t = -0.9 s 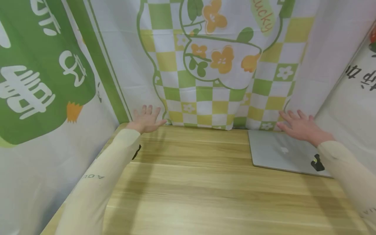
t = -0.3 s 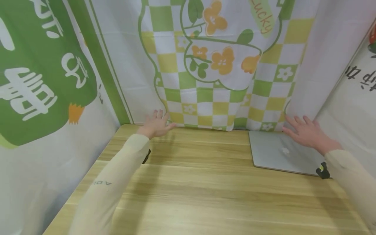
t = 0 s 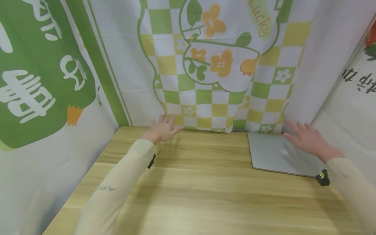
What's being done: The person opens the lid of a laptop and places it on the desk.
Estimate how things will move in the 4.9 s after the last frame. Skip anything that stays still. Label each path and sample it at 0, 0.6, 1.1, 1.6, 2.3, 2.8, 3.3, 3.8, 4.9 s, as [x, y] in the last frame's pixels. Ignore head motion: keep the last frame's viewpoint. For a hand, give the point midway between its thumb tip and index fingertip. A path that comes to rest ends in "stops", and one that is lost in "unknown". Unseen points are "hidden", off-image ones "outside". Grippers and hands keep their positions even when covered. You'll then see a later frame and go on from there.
left hand: [174, 121] [189, 127] [199, 131] [212, 134] [226, 140] [233, 144] [240, 148] [244, 153] [241, 155]
right hand: [279, 127] [287, 135] [295, 140] [302, 145] [311, 152] [311, 158] [309, 160] [309, 160] [312, 161]

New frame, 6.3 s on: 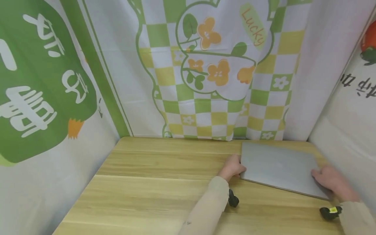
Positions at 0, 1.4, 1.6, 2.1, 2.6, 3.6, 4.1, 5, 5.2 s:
silver laptop: [279, 168] [262, 167] [260, 166] [254, 167] [250, 167] [243, 169] [240, 169] [234, 171] [233, 171]
left hand: [237, 168] [220, 169] [219, 169] [214, 169] [211, 170] [203, 171] [200, 172] [195, 175] [193, 176]
right hand: [309, 174] [289, 171] [287, 171] [282, 170] [277, 168] [268, 171] [265, 171] [260, 172] [258, 172]

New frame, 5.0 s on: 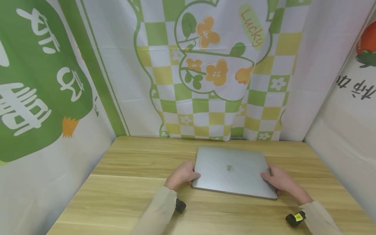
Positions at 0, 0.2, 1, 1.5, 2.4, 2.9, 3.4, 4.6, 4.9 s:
silver laptop: [231, 171] [230, 171] [224, 173] [222, 175] [218, 176] stops
left hand: [192, 175] [190, 176] [185, 179] [182, 180] [179, 181] stops
right hand: [256, 172] [255, 172] [250, 171] [247, 173] [245, 174] [245, 175] [243, 175] [212, 191] [210, 195]

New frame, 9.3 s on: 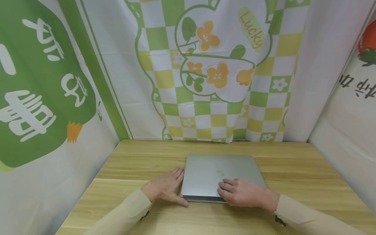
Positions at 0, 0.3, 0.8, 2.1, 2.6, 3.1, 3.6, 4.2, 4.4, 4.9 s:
right hand: [215, 191] [215, 190] [216, 189] [217, 183] [217, 180] [217, 177] [218, 174] [218, 171] stops

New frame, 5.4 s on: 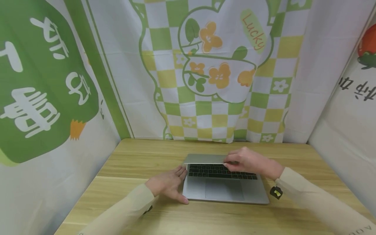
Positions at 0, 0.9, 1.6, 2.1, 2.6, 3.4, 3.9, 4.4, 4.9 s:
silver laptop: [224, 176] [223, 173] [224, 171] [224, 169] [224, 167] [224, 165] [224, 163] stops
right hand: [219, 164] [219, 151] [221, 147] [221, 141] [221, 137] [221, 131] [227, 127] [234, 125] [239, 122]

